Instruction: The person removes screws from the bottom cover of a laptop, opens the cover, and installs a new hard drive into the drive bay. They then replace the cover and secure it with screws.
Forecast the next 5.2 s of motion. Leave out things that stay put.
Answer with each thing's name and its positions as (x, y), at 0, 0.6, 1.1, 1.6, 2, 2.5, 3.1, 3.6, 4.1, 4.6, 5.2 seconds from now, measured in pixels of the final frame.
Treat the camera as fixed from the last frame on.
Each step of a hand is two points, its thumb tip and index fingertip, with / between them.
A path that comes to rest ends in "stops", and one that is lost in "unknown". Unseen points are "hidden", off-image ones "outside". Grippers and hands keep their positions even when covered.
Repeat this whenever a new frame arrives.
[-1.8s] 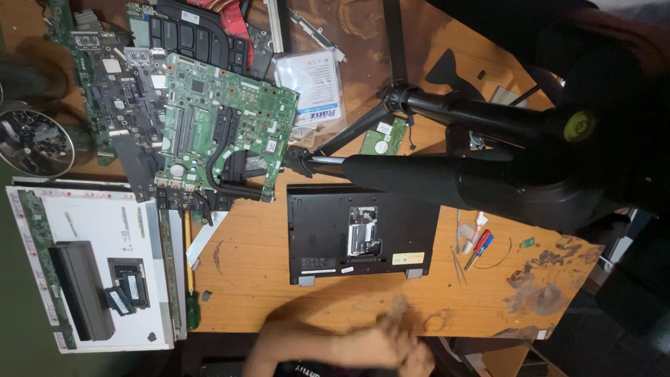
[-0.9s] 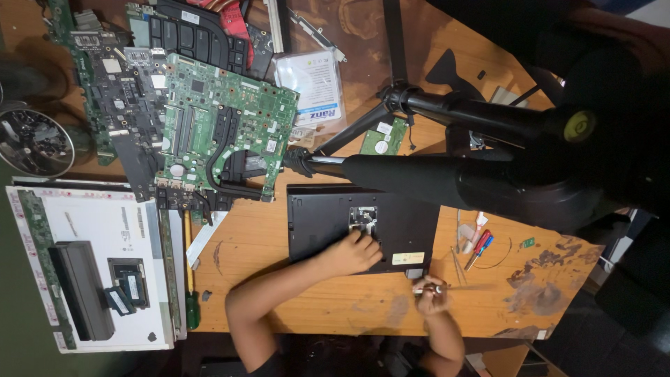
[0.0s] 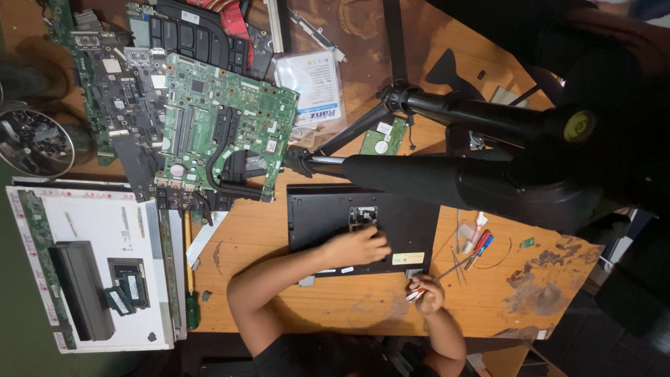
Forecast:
left hand: (367, 251)/(374, 247) (367, 250)/(378, 246) (366, 246)/(365, 240) (365, 236)/(366, 225) (366, 226)/(366, 213) (361, 221)/(367, 212) (359, 225)/(366, 218) stops
right hand: (429, 289)/(418, 278) (422, 291)/(413, 278) (410, 288)/(408, 279) (418, 288)/(432, 272) (412, 290)/(425, 267) (403, 290)/(415, 278) (404, 296)/(418, 276) (405, 296)/(417, 277) (404, 292)/(417, 272) (410, 296)/(421, 271) (410, 280)/(430, 267)

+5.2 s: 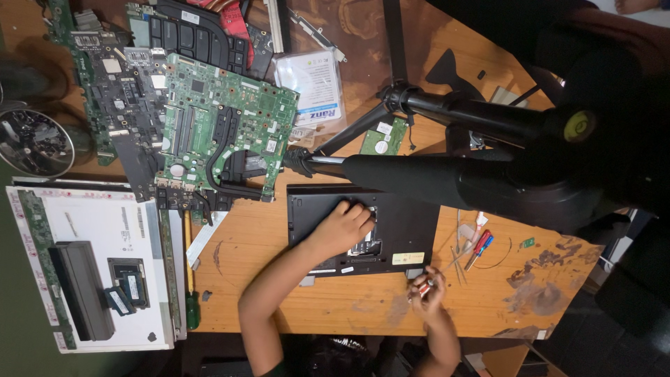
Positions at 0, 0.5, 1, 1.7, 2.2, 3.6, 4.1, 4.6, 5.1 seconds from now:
flag-pattern screwdriver: (433, 281) (519, 319) (524, 319) (588, 354) (553, 323) (453, 316) (413, 315) (414, 305) (430, 334)
left hand: (361, 229)/(369, 220) (303, 279)/(308, 258) (273, 256)/(304, 256) (279, 301)/(283, 320) (274, 245)/(316, 252) (390, 264)/(401, 248) (365, 231)/(373, 229) (359, 221)/(367, 214) (360, 230)/(369, 232)
right hand: (411, 281)/(431, 267) (525, 311)/(539, 315) (543, 317)/(537, 325) (558, 329)/(565, 338) (550, 311)/(555, 319) (476, 341)/(480, 325) (423, 356)/(451, 358) (411, 338)/(444, 324) (437, 352)/(463, 345)

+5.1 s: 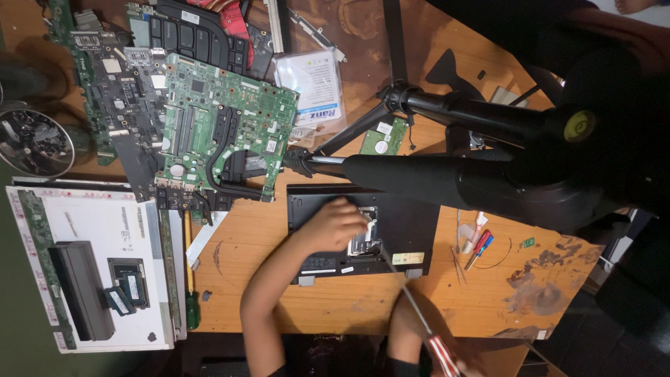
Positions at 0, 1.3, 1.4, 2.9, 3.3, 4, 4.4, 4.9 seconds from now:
flag-pattern screwdriver: (429, 333) (528, 267) (529, 266) (502, 249) (497, 247) stops
thin metal pry tool: (457, 230) (457, 230) (457, 230) (457, 230) (457, 230) (457, 230) (457, 230) (463, 247)
left hand: (359, 229)/(368, 231) (363, 242)/(363, 225) (362, 242)/(361, 233) (359, 239)/(364, 235) (367, 242)/(367, 233) (361, 232)/(367, 228) stops
right hand: (436, 351)/(462, 344) (543, 292)/(532, 294) (543, 286)/(534, 288) (500, 253)/(503, 256) (493, 249)/(501, 246) (467, 262)/(477, 262) (454, 245)/(463, 238) (479, 265)/(482, 267)

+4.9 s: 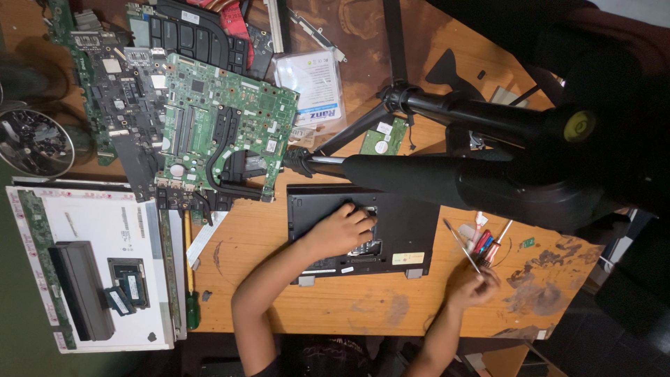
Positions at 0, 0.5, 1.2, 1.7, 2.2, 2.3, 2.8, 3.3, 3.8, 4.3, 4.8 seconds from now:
thin metal pry tool: (463, 248) (476, 256) (480, 293) (366, 297) (370, 273) (365, 269) (369, 264) (361, 246) (370, 253) (366, 253) (357, 247)
left hand: (361, 237)/(362, 235) (361, 237)/(363, 233) (361, 234)/(363, 228) (360, 237)/(363, 234) (359, 251)/(360, 247) (362, 250)/(365, 246) (364, 250)/(371, 242) (361, 242)/(365, 240) (365, 243)/(360, 239) (362, 242)/(364, 237) (360, 246)/(366, 243)
right hand: (479, 266)/(482, 268) (470, 278)/(477, 282) (456, 306)/(464, 303) (372, 323)/(376, 317) (393, 265)/(396, 258) (420, 245)/(424, 238) (579, 191)/(591, 187) (574, 231)/(591, 226) (542, 262)/(562, 255) (528, 277)/(553, 268) (434, 316)/(454, 289)

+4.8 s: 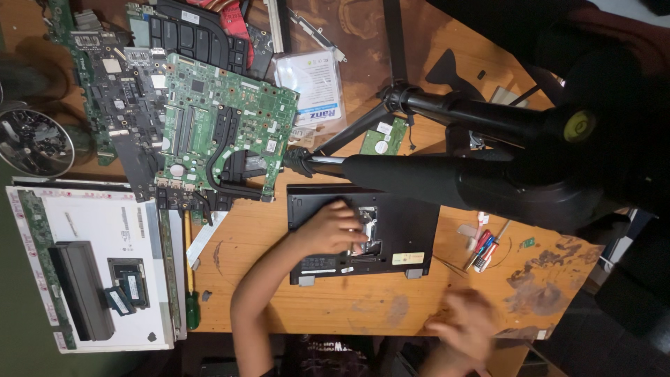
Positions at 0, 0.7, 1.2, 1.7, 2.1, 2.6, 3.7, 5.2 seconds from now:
thin metal pry tool: (357, 246) (381, 242) (375, 237) (456, 238) (508, 238) (506, 246) stops
pink and white toothbrush: (478, 229) (478, 229) (478, 229) (478, 229) (478, 229) hidden (406, 285) (401, 252)
left hand: (360, 246)/(366, 242) (355, 220)/(355, 206) (354, 216)/(354, 208) (358, 216)/(358, 209) (355, 220)/(364, 207) (354, 221)/(373, 208) (360, 224)/(364, 200) (340, 207)/(346, 197)
right hand: (434, 315)/(453, 288) (390, 275)/(391, 268) (378, 256)/(377, 248) (462, 276)/(454, 276) (500, 239)/(506, 246) (475, 207)/(484, 204) (404, 282)/(403, 283) (402, 261)/(398, 258)

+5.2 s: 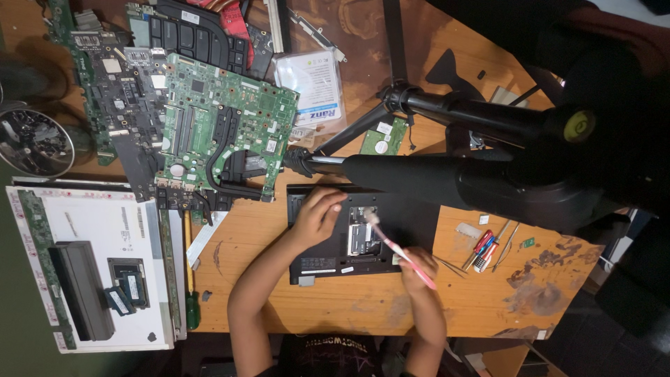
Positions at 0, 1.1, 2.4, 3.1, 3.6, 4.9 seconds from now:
pink and white toothbrush: (401, 251) (463, 291) (502, 294) (470, 240) stops
left hand: (340, 206)/(346, 197) (351, 222)/(365, 208) (354, 225)/(361, 215) (355, 225)/(363, 214) (354, 226)/(364, 215) (136, 284)/(124, 290)
right hand: (402, 260)/(398, 257) (467, 281)/(482, 286) (495, 286)/(518, 272) (487, 256)/(501, 251) (399, 253)/(417, 222) (393, 253)/(413, 221)

